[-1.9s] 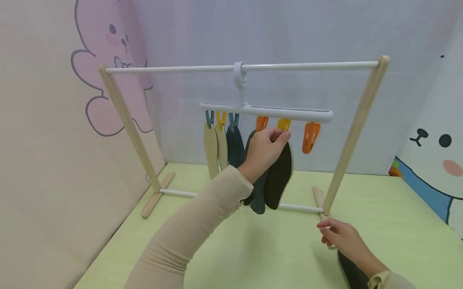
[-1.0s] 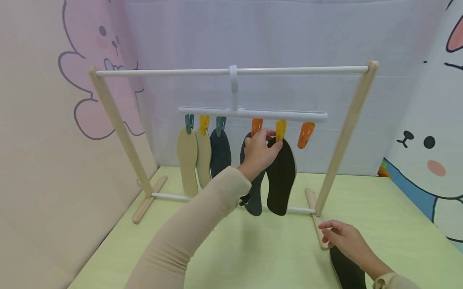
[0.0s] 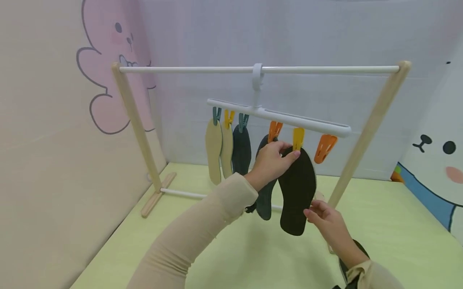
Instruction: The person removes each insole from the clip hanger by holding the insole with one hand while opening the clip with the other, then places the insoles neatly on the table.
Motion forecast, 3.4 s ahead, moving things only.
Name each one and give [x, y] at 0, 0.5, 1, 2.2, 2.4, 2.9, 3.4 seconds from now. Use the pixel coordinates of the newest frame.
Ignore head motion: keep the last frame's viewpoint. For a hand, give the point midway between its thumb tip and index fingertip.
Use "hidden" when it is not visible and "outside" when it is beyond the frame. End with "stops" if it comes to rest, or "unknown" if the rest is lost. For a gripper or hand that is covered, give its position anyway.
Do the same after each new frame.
black insole: [297, 190] [301, 192] [301, 197] [298, 199] [300, 199] [298, 199] hidden
left hand: [295, 150] [297, 151] [298, 152] [306, 132] [305, 133] [304, 137] unknown
right hand: [305, 207] [301, 202] [302, 180] [298, 183] stops

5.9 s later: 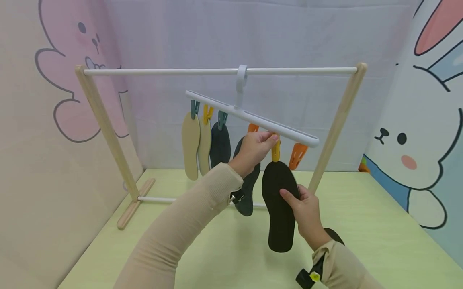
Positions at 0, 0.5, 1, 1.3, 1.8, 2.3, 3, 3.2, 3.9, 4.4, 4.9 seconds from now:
black insole: [280, 206] [281, 208] [284, 209] [288, 210] [290, 211] [292, 217] [302, 230] [306, 231] [316, 238] [323, 244] [327, 250]
right hand: [279, 190] [280, 191] [282, 192] [286, 192] [287, 193] [289, 198] [293, 205] [297, 207] [308, 214] [314, 222] [318, 229]

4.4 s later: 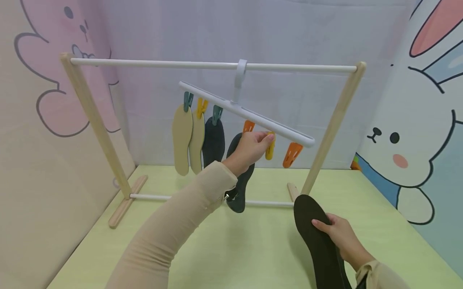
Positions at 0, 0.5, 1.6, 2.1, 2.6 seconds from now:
black insole: [320, 242] [323, 247] [338, 255] stops
right hand: [311, 220] [314, 226] [332, 237] [336, 240] [336, 242]

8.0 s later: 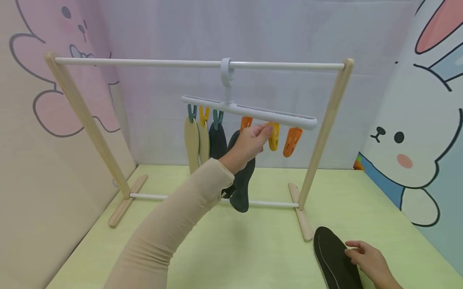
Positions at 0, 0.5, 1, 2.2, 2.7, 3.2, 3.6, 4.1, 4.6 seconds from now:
dark blue-grey insole: [242, 176] [253, 168] [260, 168] [267, 181] [269, 184] [269, 185] [268, 186] [267, 187] [261, 188]
white clip hanger with colored clips: hidden [248, 107] [258, 108] [257, 108] [254, 110] [253, 109] [253, 110] [257, 111] [257, 112]

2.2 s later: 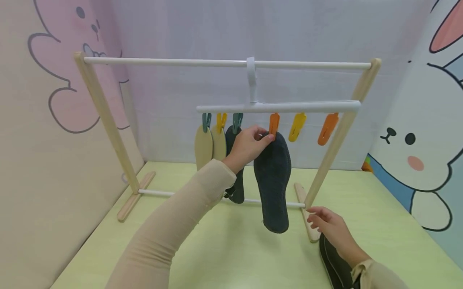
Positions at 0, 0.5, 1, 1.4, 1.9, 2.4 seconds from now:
left hand: [269, 136] [269, 138] [269, 138] [269, 138] [273, 128] [274, 123]
right hand: [308, 213] [288, 202] [276, 187] [274, 170] [273, 171] [268, 175]

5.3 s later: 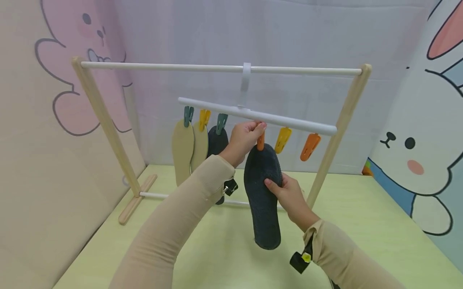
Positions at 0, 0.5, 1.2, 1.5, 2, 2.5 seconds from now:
dark blue-grey insole: [263, 195] [262, 197] [260, 203] [263, 204] [270, 209] [283, 212]
right hand: [264, 180] [263, 180] [260, 187] [262, 189] [269, 195] [282, 196]

